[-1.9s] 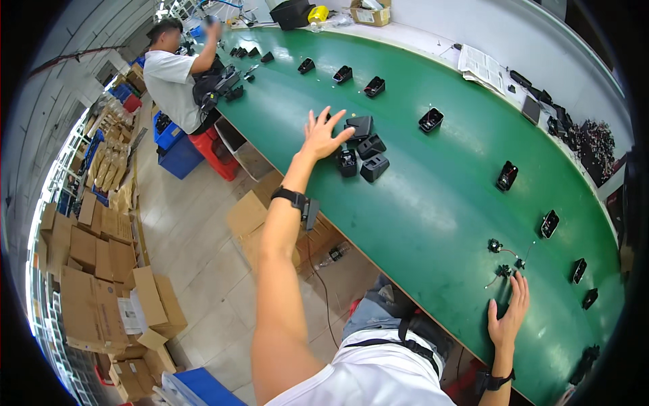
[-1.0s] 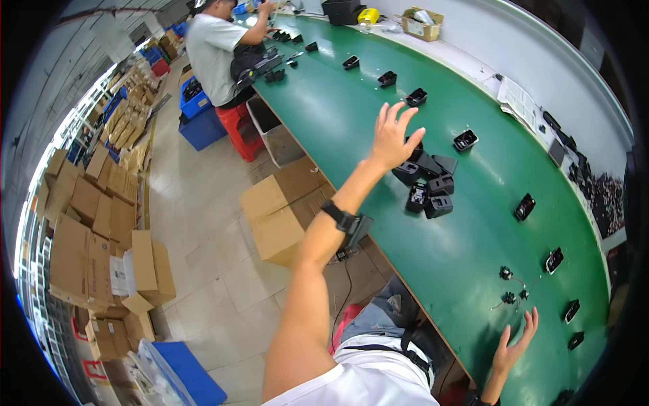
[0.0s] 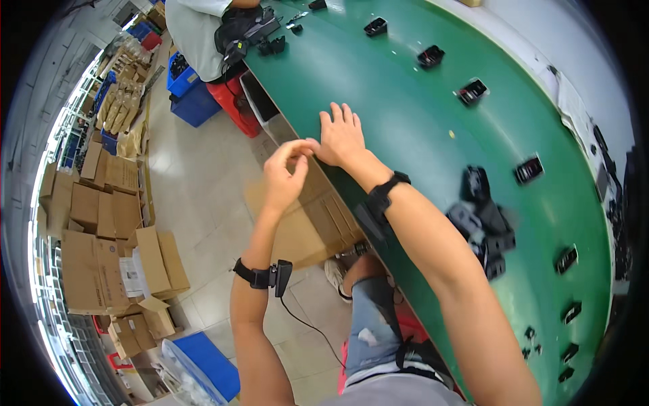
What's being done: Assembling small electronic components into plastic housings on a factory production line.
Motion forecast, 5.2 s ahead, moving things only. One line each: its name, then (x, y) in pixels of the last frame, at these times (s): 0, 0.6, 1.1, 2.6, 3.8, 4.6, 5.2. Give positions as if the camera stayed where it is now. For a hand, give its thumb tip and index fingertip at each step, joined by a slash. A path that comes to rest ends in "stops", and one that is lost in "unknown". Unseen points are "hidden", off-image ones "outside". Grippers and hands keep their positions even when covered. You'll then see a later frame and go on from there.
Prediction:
pair of black plastic housings: (272, 46) (272, 46) (272, 46) (271, 50) (255, 17) (285, 63) (292, 95)
left hand: (305, 158)/(308, 141) (283, 73)/(272, 59) (286, 72)/(265, 56) (281, 66)/(259, 59) (281, 35)/(266, 20) (298, 80)/(288, 67) (309, 115)/(301, 89)
right hand: (312, 143)/(326, 114) (312, 77)/(323, 56) (322, 86)/(330, 62) unknown

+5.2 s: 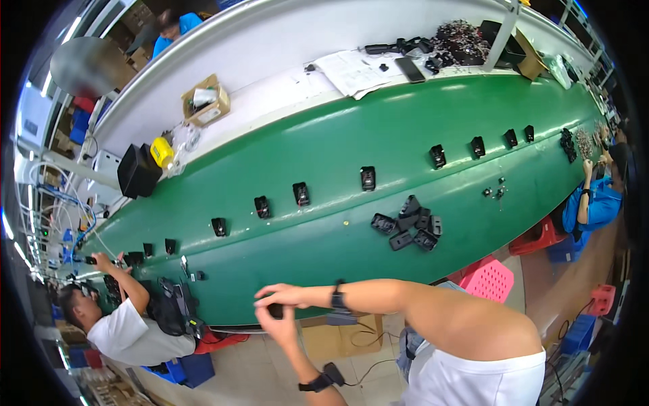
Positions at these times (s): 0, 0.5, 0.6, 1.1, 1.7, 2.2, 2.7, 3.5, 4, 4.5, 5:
pair of black plastic housings: (275, 310) (436, 145) (443, 125) hidden hidden hidden hidden hidden hidden hidden hidden
pink plastic stool: (488, 281) (488, 281) (488, 281) (488, 281) (488, 281) (500, 286) (497, 292) (491, 301) hidden hidden hidden
left hand: (288, 301)/(265, 298) (404, 240)/(386, 222) (407, 255)/(393, 240) (419, 279)/(408, 270) (413, 296)/(413, 293) (402, 315)/(401, 316) (480, 318)/(477, 321) (487, 290)/(482, 297) (465, 263)/(458, 268) (461, 260)/(454, 261) (487, 276)/(479, 280)
right hand: (256, 304)/(256, 299) (437, 130)/(431, 128) (445, 111)/(442, 112) (458, 95)/(450, 100) (481, 293)/(482, 303) (504, 302)/(497, 308) (539, 255)/(540, 260) (518, 205)/(517, 203) (516, 203)/(515, 201) (511, 197)/(510, 195) (493, 177)/(489, 169)

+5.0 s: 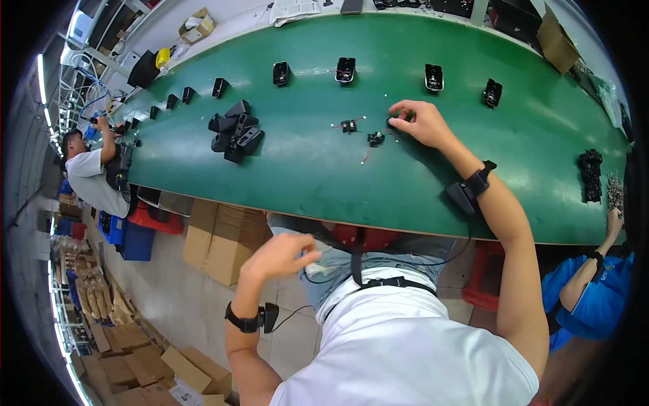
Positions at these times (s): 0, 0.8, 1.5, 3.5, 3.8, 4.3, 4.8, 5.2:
black plastic housing: (250, 139) (276, 145) (305, 153) (383, 159) (394, 134) (412, 115) (512, 99) (505, 92)
black plastic housing: hidden hidden hidden hidden (243, 136) (243, 136) (248, 149) (267, 141)
small component with red wires: (391, 122) (405, 120) (397, 134) (390, 154) hidden hidden hidden hidden
left hand: (318, 254)/(308, 254) (286, 150)/(275, 140) (319, 166)/(309, 137) (370, 135)/(387, 153) (369, 139)/(381, 153) (257, 154)/(247, 147) (256, 173)/(246, 176) (268, 167)/(247, 154)
right hand: (393, 121)/(394, 111) (412, 123)/(415, 121) (406, 141)/(408, 138) (392, 191)/(391, 170) (408, 162)/(400, 152) (440, 123)/(415, 124) (510, 112)/(515, 103) (498, 99)/(502, 81)

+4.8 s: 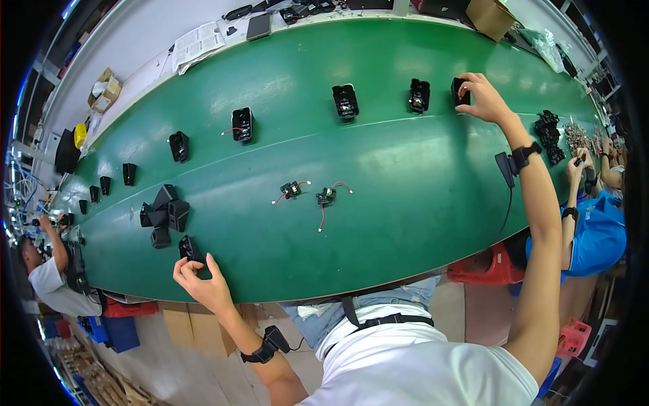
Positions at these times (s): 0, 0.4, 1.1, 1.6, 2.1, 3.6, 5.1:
black plastic housing: (461, 93) (447, 94) stops
black plastic housing: (189, 250) (205, 247) (247, 160) (236, 163) (256, 156) (281, 175) (295, 198)
small component with red wires: hidden hidden hidden hidden hidden (329, 174) (324, 201)
left hand: (206, 258)/(198, 266) (216, 256)/(189, 249) (255, 166)/(244, 146) (264, 163)/(250, 148) (278, 162)/(262, 146) (303, 189)/(289, 158) (310, 223)/(312, 166)
right hand: (460, 107)/(463, 95) (449, 101)/(450, 79) (459, 105)/(457, 66) (480, 96)/(471, 70) (344, 196)/(321, 161) (336, 173)/(332, 166) (336, 200)/(326, 195)

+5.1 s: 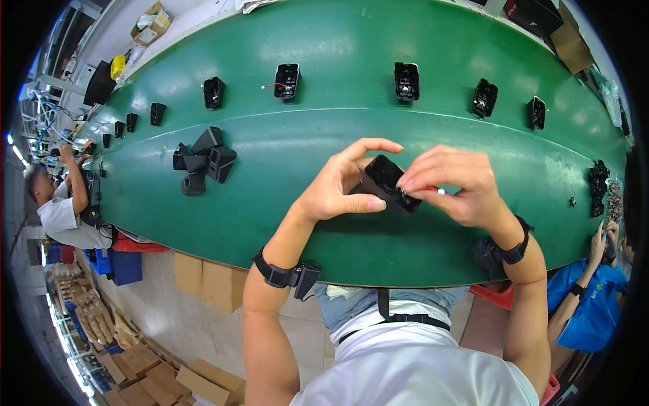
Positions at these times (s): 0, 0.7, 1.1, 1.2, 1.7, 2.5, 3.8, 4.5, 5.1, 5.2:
black plastic housing: (390, 184) (395, 186) (396, 180) (397, 184) (394, 189) (433, 154) (551, 119) (546, 113) (564, 124) (564, 124)
left hand: (383, 209)/(396, 146) (396, 191)/(408, 148) (396, 187)/(406, 136) (398, 192)/(410, 139) (396, 191)/(397, 117) (384, 160)/(400, 134) (344, 148)/(343, 129) (212, 140)/(184, 120) (211, 167)/(186, 144) (212, 172)/(187, 144)
right hand: (416, 191)/(411, 184) (421, 196)/(417, 177) (422, 206)/(414, 176) (421, 212)/(417, 184) (409, 220)/(406, 187) (449, 186)/(445, 156) (547, 133)/(550, 124) (548, 127)/(549, 113) (398, 227)/(398, 182) (394, 226)/(391, 186)

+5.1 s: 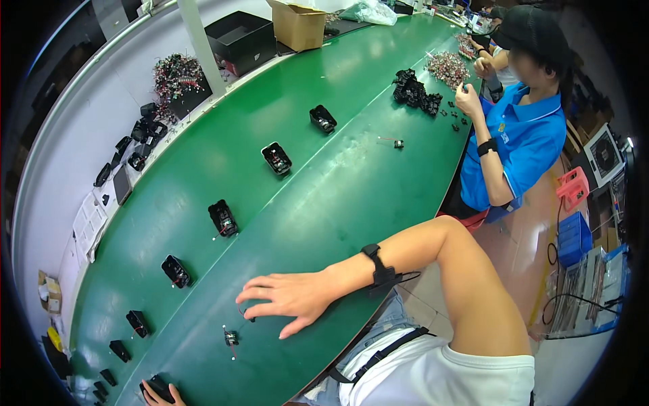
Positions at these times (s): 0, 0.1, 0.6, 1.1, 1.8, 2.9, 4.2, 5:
black plastic housing: hidden hidden hidden hidden (224, 355) (244, 300) (231, 294) (240, 292)
pile of black plastic housings: (158, 390) (159, 390) (175, 389) (208, 365) (195, 346) (209, 361) stops
small component with red wires: (250, 316) (251, 317) (254, 322) (257, 327) hidden (264, 294) (224, 292) hidden
left hand: (170, 385)/(144, 381) (173, 388)/(144, 382) (201, 392)/(168, 386) (244, 373)/(207, 363) (236, 359)/(211, 350) (261, 312)/(241, 303) (252, 306)/(201, 288) (258, 299)/(207, 277)
right hand: (288, 333)/(251, 315) (286, 334)/(251, 320) (271, 338)/(244, 327) (271, 340)/(267, 337) (278, 329)/(266, 331) (263, 309)/(254, 299) (240, 285)/(234, 281) (234, 277)/(226, 276)

